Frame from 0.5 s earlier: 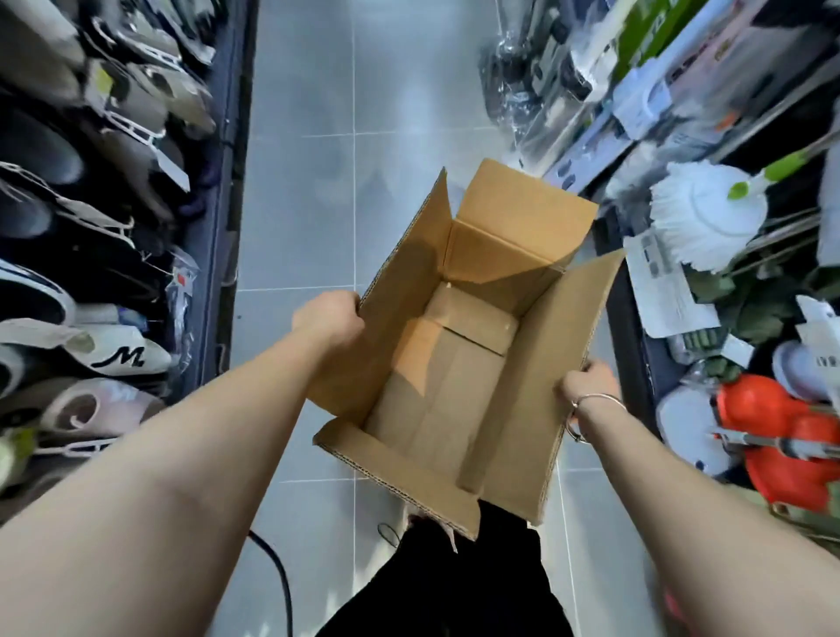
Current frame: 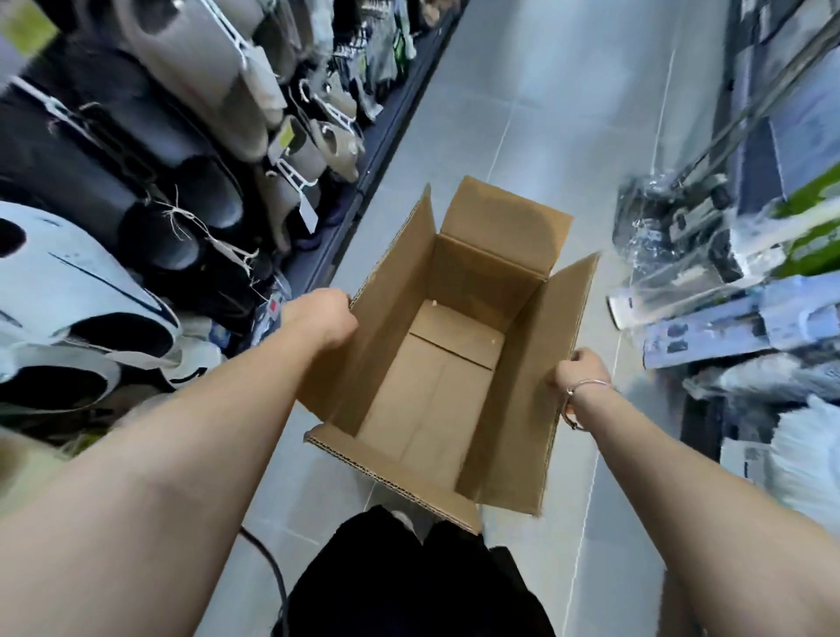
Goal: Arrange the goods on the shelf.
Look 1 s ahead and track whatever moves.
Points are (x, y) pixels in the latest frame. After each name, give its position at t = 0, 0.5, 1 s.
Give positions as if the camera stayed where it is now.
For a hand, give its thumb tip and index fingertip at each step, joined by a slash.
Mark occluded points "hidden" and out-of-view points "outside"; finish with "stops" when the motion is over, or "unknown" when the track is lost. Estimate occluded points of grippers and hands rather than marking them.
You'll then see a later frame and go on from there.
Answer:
open brown cardboard box: (446, 357) (396, 253) (387, 224)
left hand: (335, 318)/(339, 319) (314, 242)/(318, 243) (323, 220)/(324, 220)
right hand: (557, 376)/(561, 370) (474, 252)/(475, 254) (441, 233)/(442, 234)

